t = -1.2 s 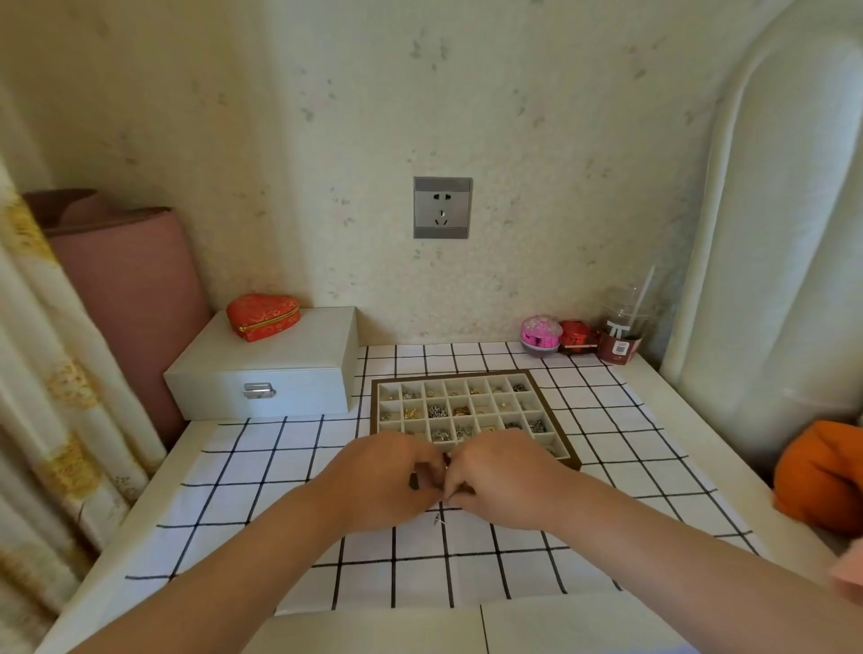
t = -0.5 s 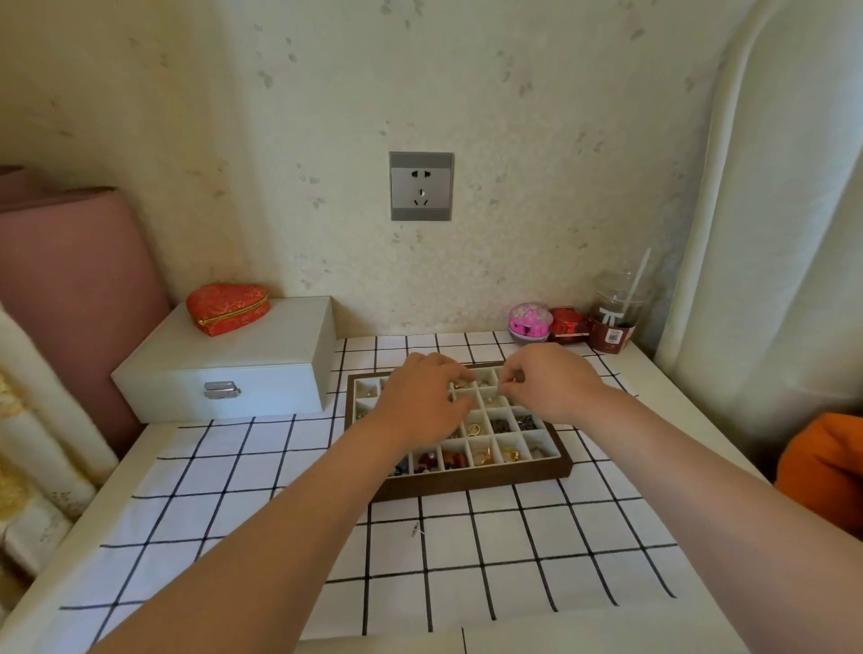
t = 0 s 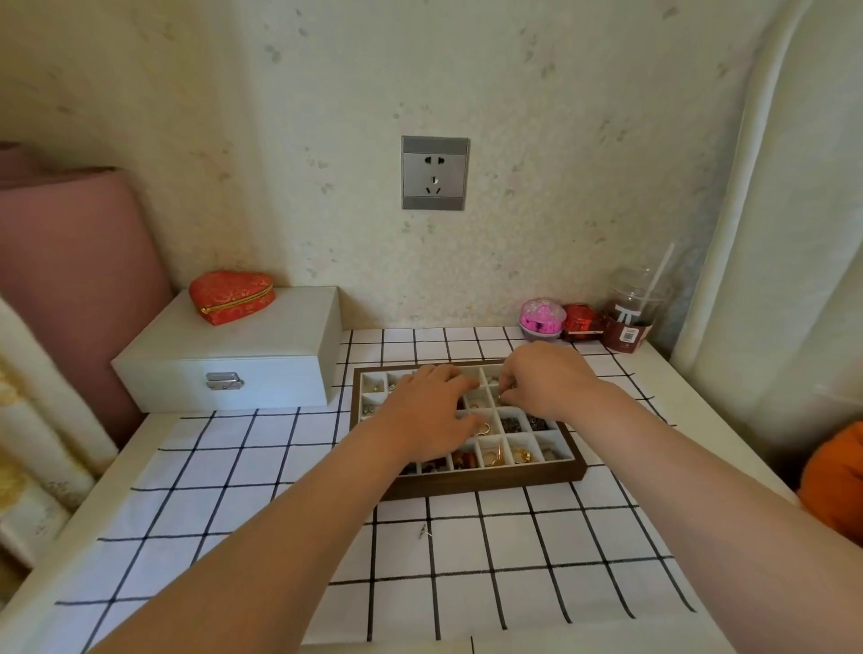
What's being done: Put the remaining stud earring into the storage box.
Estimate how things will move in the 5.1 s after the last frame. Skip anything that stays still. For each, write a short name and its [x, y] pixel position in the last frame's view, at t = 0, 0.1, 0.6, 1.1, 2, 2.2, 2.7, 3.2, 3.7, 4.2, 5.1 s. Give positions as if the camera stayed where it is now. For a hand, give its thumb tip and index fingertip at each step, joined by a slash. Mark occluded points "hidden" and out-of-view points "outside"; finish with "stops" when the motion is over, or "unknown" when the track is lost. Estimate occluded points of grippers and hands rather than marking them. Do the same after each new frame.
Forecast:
small silver stud earring: [426, 533] [426, 533] [426, 533] [410, 478] [482, 332] [495, 335] [513, 360] [509, 368] hidden hidden hidden
wooden compartment jewelry tray: [464, 425] [464, 425] [464, 425] [464, 425] [464, 425] [464, 425] [464, 425] [464, 425] [464, 425] [464, 425] [443, 366]
left hand: [486, 412]/[480, 373] [479, 412]/[475, 383] [425, 500]/[432, 485] [417, 486]/[423, 480] [476, 325]/[479, 328] [488, 325]/[496, 330] [497, 396]/[511, 388] [501, 399]/[515, 394] [491, 405]/[500, 382] [454, 453]/[431, 378] [399, 394]/[387, 347]
right hand: [503, 388]/[501, 393] [508, 383]/[502, 387] [431, 512]/[413, 499] [413, 495]/[413, 497] [484, 333]/[476, 331] [496, 337]/[491, 334] [515, 355]/[512, 362] [511, 365]/[510, 369] [509, 382]/[520, 396] [518, 409]/[520, 372] [483, 408]/[506, 347]

